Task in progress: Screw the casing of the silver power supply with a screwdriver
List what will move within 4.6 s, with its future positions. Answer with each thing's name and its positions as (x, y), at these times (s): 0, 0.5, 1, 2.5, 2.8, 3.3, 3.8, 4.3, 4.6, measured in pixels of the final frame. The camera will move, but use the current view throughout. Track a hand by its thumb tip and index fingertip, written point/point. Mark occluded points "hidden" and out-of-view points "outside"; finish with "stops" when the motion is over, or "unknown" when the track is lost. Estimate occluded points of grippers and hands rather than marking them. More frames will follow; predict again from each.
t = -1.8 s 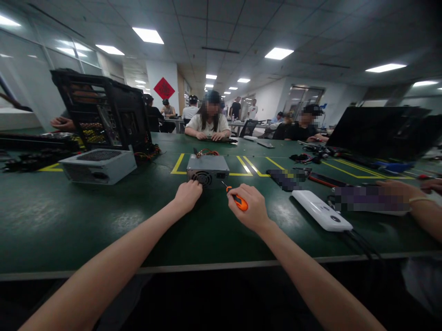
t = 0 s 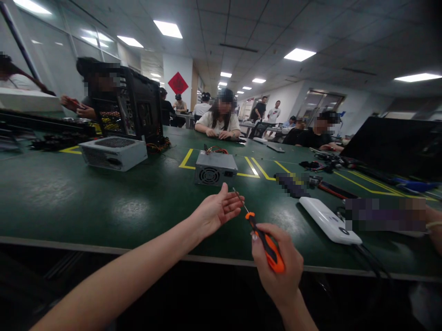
orange and black screwdriver: (262, 237) (249, 201) (249, 200) (244, 196) (247, 197) (248, 199) (254, 188) (257, 187) (250, 196)
left hand: (227, 184)/(239, 194) (224, 184)/(228, 188) (223, 189)/(228, 190) (216, 176)/(220, 166) (217, 178)/(219, 166) (218, 179)/(220, 167) (219, 175)/(224, 160) (219, 174)/(224, 160) (221, 178)/(223, 164)
right hand: (258, 245)/(259, 234) (243, 200)/(244, 196) (244, 199)/(244, 195) (239, 197)/(240, 193) (239, 197)/(240, 191) (241, 198)/(242, 192) (248, 193)/(248, 183) (252, 188)/(251, 182) (244, 196)/(243, 193)

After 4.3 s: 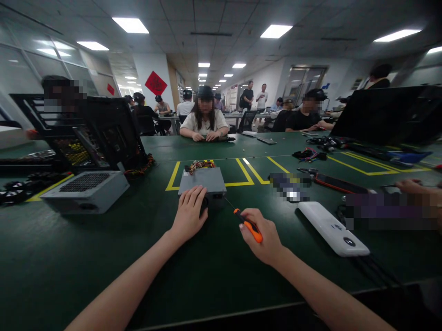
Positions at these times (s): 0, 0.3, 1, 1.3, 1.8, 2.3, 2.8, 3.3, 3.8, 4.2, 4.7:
orange and black screwdriver: (247, 225) (241, 238) (239, 242) (240, 241) (235, 243) (234, 244) (237, 242) (240, 240) (238, 240) (238, 240) (233, 232)
left hand: (205, 207)/(208, 189) (208, 210)/(208, 194) (204, 214)/(206, 196) (203, 218)/(206, 198) (204, 221)/(213, 209) (210, 220)/(217, 206) (209, 221)/(216, 205) (210, 221)/(217, 206) (212, 219)/(222, 206) stops
right hand: (242, 227)/(240, 219) (234, 241)/(233, 233) (234, 245)/(234, 241) (233, 243)/(233, 230) (230, 247)/(229, 237) (226, 248)/(228, 235) (229, 244)/(230, 234) (232, 241)/(233, 230) (232, 243)/(232, 236) (232, 241)/(236, 232) (236, 240)/(229, 237)

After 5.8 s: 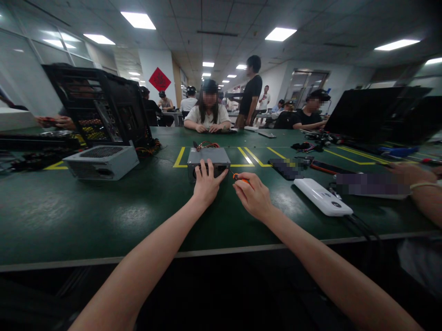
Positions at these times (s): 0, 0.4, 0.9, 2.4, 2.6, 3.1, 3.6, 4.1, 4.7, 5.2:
right hand: (239, 188)/(235, 185) (242, 188)/(236, 181) (239, 187)/(237, 181) (241, 176)/(240, 169) (239, 178)/(239, 171) (241, 179)/(240, 169) (238, 180)/(236, 172) (236, 181)/(233, 173) (238, 180)/(236, 171) (240, 178)/(240, 168)

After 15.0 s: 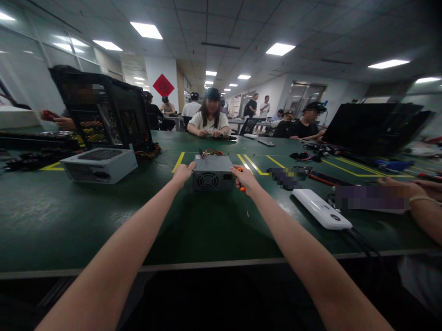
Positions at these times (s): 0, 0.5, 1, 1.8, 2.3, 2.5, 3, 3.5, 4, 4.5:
orange and black screwdriver: (241, 184) (239, 190) (237, 191) (249, 178) (242, 175) (242, 175) (245, 175) (246, 175) (244, 174) (239, 175)
right hand: (231, 168)/(232, 166) (233, 167)/(231, 169) (228, 172)/(229, 170) (250, 161)/(249, 163) (240, 162)/(240, 165) (240, 163)/(239, 165) (243, 163)/(243, 164) (242, 165)/(241, 165) (239, 166)/(239, 167) (231, 168)/(237, 177)

